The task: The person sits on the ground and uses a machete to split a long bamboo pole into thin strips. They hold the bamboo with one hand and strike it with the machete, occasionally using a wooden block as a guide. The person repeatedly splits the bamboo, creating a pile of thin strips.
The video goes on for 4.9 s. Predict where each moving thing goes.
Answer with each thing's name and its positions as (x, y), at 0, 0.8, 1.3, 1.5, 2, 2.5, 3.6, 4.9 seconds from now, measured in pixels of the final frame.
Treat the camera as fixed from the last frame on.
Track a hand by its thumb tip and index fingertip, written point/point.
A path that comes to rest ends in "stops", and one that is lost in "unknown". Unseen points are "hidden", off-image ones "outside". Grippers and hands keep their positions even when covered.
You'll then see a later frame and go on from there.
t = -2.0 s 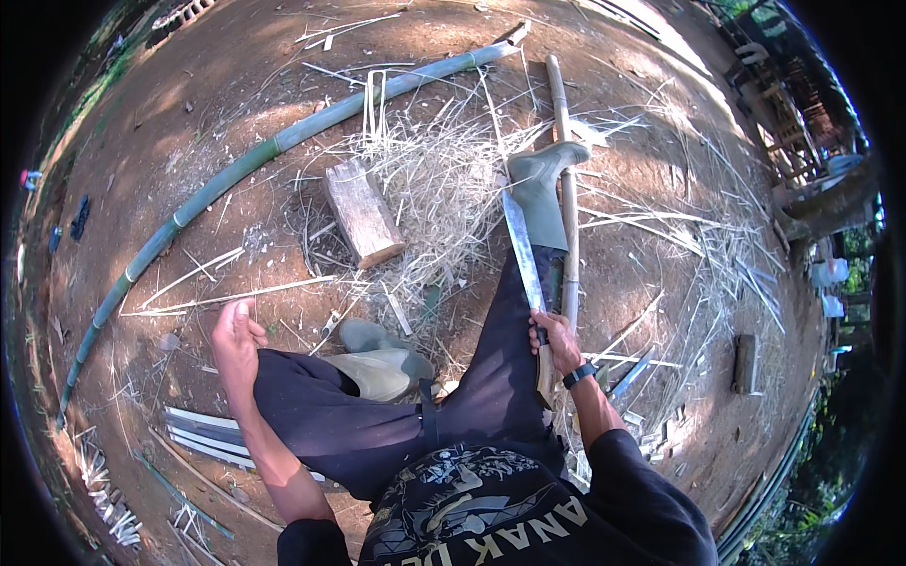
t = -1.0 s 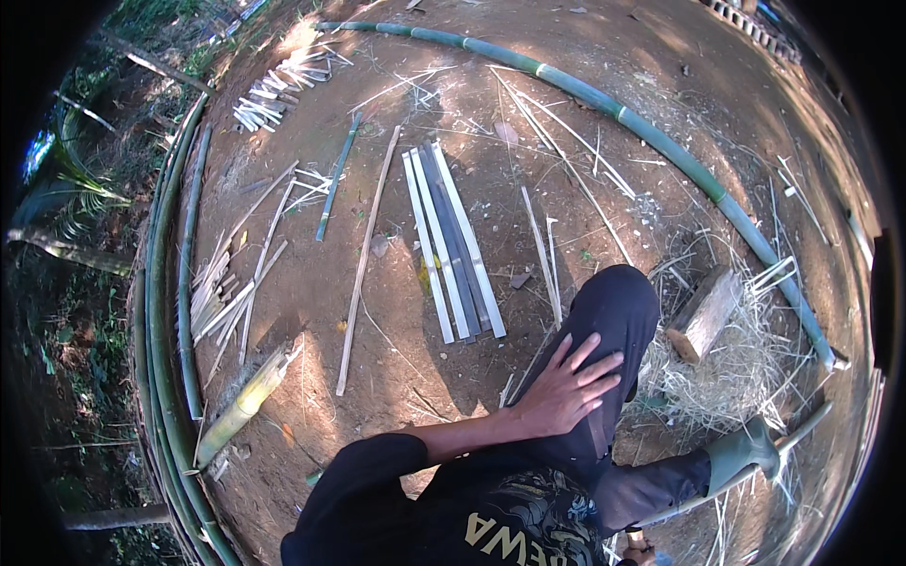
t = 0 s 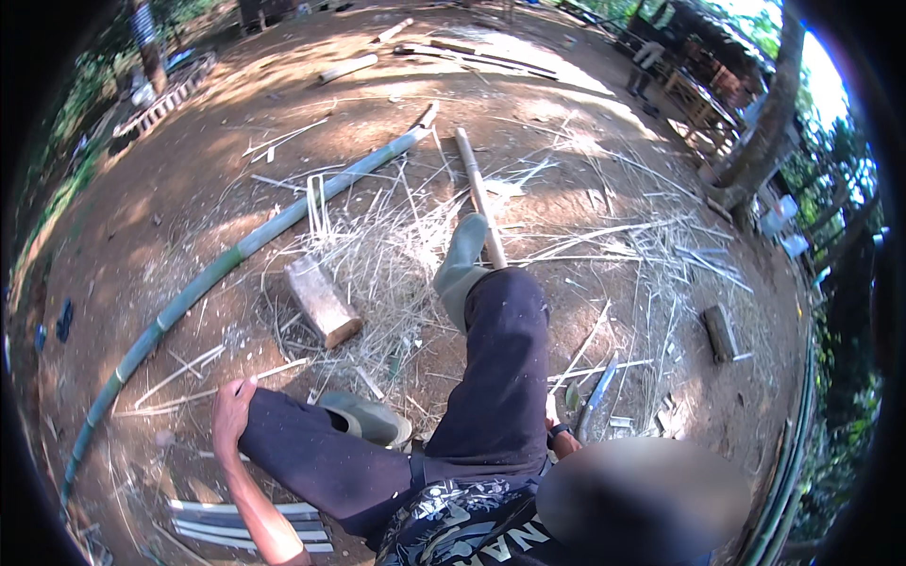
machete with wooden handle: (526, 359) (496, 365) (488, 378) (487, 383) (489, 386) (492, 381) (470, 338) (470, 338)
dry tan bamboo pole: (488, 231) (488, 231) (488, 231) (488, 231) (488, 231) (488, 231) (489, 208) (269, 317)
left hand: (251, 380)/(248, 396) (267, 354)/(263, 367) (286, 323)/(278, 338) (309, 314)/(296, 329) (355, 300)/(343, 311) (330, 307)/(322, 315) (309, 317)/(303, 322) (259, 312)/(267, 314)
right hand: (529, 392)/(530, 404) (499, 387)/(496, 406) (489, 396)/(486, 413) (487, 399)/(486, 414) (488, 412)/(489, 420) (496, 417)/(498, 421) (513, 330)/(524, 329) (482, 264)/(473, 242)

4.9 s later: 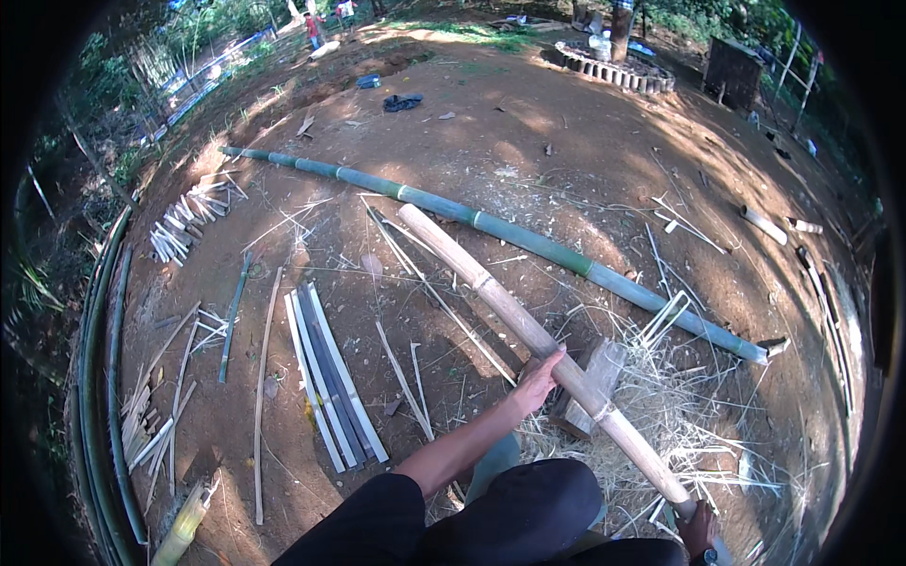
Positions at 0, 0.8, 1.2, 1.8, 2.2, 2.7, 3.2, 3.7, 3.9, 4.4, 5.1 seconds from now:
dry tan bamboo pole: (566, 372) (555, 391) (581, 404) (587, 402) (579, 387) stops
flat bamboo slat, dark on one side: (345, 371) (345, 371) (345, 371) (333, 370) (407, 343) (523, 273) (536, 341) stops
left hand: (560, 350)/(559, 353) (573, 407)/(575, 410) (378, 413)/(369, 413) (360, 433)/(357, 432) (455, 417)/(455, 414) (578, 410)/(579, 396) (448, 303)/(445, 297) (463, 310)/(461, 301) stops
right hand: (678, 522)/(696, 502) (625, 444)/(626, 421) (648, 457)/(655, 433) (642, 447)/(644, 422) (606, 408)/(608, 386) (580, 383)/(588, 355) (619, 427)/(620, 403) (616, 427)/(616, 404) (608, 424)/(610, 403) stops

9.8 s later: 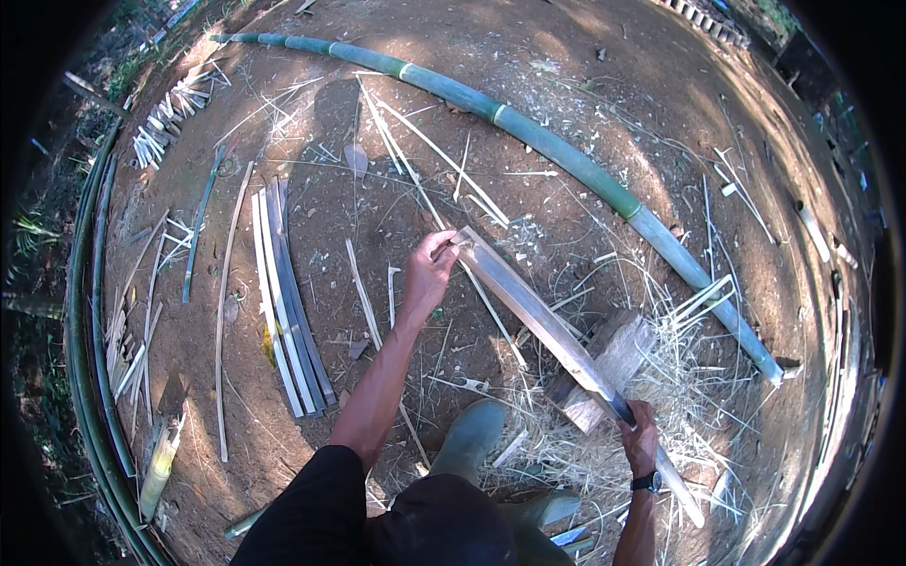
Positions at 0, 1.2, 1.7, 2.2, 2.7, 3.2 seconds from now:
flat bamboo slat, dark on one side: (548, 324) (545, 324) (546, 324) (548, 324) (544, 323) (559, 359)
left hand: (455, 249)/(453, 233) (450, 246)/(451, 233) (450, 247)/(452, 236) (452, 248)/(453, 235) (443, 252)/(443, 225) (442, 436)/(447, 413)
right hand: (622, 425)/(630, 402) (619, 426)/(627, 404) (620, 426)/(627, 404) (620, 424)/(629, 403) (620, 430)/(636, 403) outside

